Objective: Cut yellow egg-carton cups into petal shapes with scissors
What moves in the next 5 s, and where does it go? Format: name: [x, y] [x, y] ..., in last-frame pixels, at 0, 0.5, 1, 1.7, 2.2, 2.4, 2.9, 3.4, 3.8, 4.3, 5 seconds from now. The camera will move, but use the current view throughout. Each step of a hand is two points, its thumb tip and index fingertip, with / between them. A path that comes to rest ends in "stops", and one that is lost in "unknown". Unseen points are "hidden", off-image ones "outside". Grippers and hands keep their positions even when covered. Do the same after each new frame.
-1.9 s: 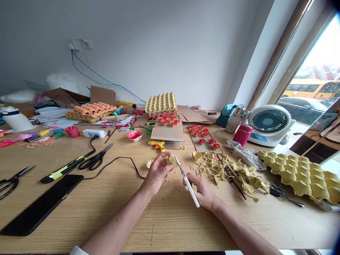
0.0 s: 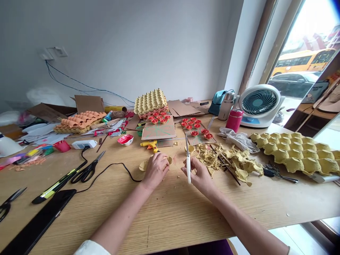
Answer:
white-handled scissors: [188, 161] [190, 163] [180, 204] [181, 180] [175, 184] [190, 175] [193, 179] [187, 153] [186, 155] [193, 151] [189, 154]
yellow egg-carton cup: [169, 160] [172, 157] [163, 153] [158, 153] [159, 153] [163, 156] [168, 159] stops
yellow egg-carton cup: [152, 159] [152, 159] [152, 159] [152, 159] [152, 159] [152, 159] [152, 159] [152, 159] [155, 153] [180, 161] [178, 167]
left hand: [168, 166]/[170, 167] [171, 162]/[171, 161] [163, 157]/[164, 158] [160, 156]/[160, 158] [161, 157]/[162, 159] [164, 160]/[165, 161] [168, 162]/[171, 160] [150, 156]/[152, 156] [158, 158]/[156, 159] [177, 164]/[177, 164] [177, 166]/[177, 166]
right hand: [182, 168]/[186, 170] [187, 164]/[186, 171] [182, 205]/[190, 208] [179, 186]/[185, 189] [178, 183]/[185, 185] [186, 181]/[193, 186] [196, 183]/[202, 186] [188, 157]/[192, 163] [186, 163]/[189, 165] [185, 160]/[186, 156] [182, 166]/[184, 160]

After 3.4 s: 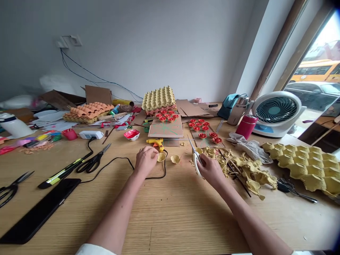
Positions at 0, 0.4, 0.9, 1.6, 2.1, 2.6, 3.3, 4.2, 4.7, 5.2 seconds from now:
white-handled scissors: [195, 155] [194, 157] [203, 154] [199, 157] [196, 168] [190, 170] [188, 171] stops
yellow egg-carton cup: [161, 157] [163, 151] [188, 163] [187, 169] [179, 163] [177, 161] [181, 165] [181, 165] [179, 164] [175, 163]
left hand: [156, 154]/[158, 153] [164, 156]/[162, 158] [185, 166]/[185, 165] [186, 167]/[185, 168] [180, 163]/[177, 162] [177, 162]/[175, 159] [182, 165]/[180, 163] [183, 166]/[182, 165] [182, 167]/[181, 166] [180, 166]/[175, 163]
right hand: [196, 160]/[200, 166] [194, 165]/[197, 168] [195, 163]/[195, 158] [191, 168]/[192, 162] [192, 170]/[200, 173] [191, 174]/[195, 174] [189, 176]/[191, 170] [190, 178]/[195, 177] [191, 178]/[196, 179] [190, 180]/[196, 181]

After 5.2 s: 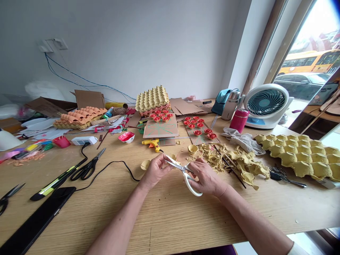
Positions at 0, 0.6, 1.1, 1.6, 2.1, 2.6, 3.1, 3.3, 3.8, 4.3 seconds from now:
white-handled scissors: [184, 171] [191, 158] [193, 157] [194, 156] [184, 170] stops
yellow egg-carton cup: [171, 163] [175, 169] [180, 170] [180, 164] [168, 156] stops
left hand: [176, 166]/[171, 163] [180, 172]/[177, 160] [187, 180]/[184, 159] [183, 169]/[180, 156] [171, 159]/[165, 150] [172, 159]/[166, 152] stops
right hand: [186, 178]/[192, 178] [186, 169]/[188, 168] [185, 168]/[187, 163] [184, 168]/[188, 162] [180, 173]/[185, 180] [180, 175]/[180, 180] [181, 175]/[180, 179] [181, 175]/[180, 178] [181, 174]/[182, 179] [180, 174]/[183, 180]

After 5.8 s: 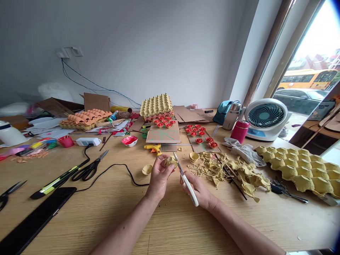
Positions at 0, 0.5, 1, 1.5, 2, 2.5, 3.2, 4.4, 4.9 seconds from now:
white-handled scissors: [185, 180] [185, 180] [184, 179] [196, 163] [194, 167] [192, 177] [186, 175] [185, 177] [186, 178]
yellow egg-carton cup: [171, 162] [170, 162] [168, 160] [181, 168] [177, 170] [176, 170] [173, 166] [177, 170] [178, 170]
left hand: [174, 165]/[168, 158] [174, 164]/[168, 157] [171, 162]/[167, 153] [183, 172]/[177, 164] [175, 167]/[175, 160] [173, 166]/[176, 160] [173, 165]/[169, 165] [177, 169]/[175, 168] [177, 169]/[175, 167]
right hand: [181, 182]/[185, 187] [181, 182]/[185, 188] [180, 183]/[187, 188] [186, 173]/[188, 168] [191, 169]/[189, 176] [192, 171]/[187, 185] [187, 180]/[193, 182] [184, 184]/[188, 181] [186, 183]/[191, 185]

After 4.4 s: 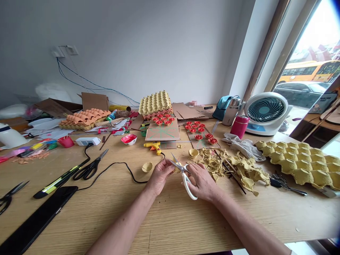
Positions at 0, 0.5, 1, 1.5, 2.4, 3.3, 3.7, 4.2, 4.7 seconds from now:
white-handled scissors: [184, 174] [185, 175] [185, 175] [184, 175] [190, 164] [192, 161] [185, 165] [183, 173] [187, 171]
yellow egg-carton cup: [176, 167] [177, 167] [175, 166] [172, 163] [177, 172] [179, 165] [168, 157] [162, 154] [166, 156]
left hand: [176, 166]/[174, 165] [176, 166]/[174, 164] [176, 165]/[171, 159] [173, 166]/[170, 154] [181, 177]/[181, 160] [182, 170]/[178, 158] [171, 161]/[166, 151] [165, 158]/[162, 148] [169, 161]/[166, 152]
right hand: [183, 180]/[188, 177] [185, 179]/[190, 181] [185, 181]/[190, 183] [185, 182]/[190, 184] [183, 175]/[186, 170] [184, 170]/[188, 169] [185, 172]/[191, 174] [179, 176]/[181, 184] [184, 171]/[183, 180]

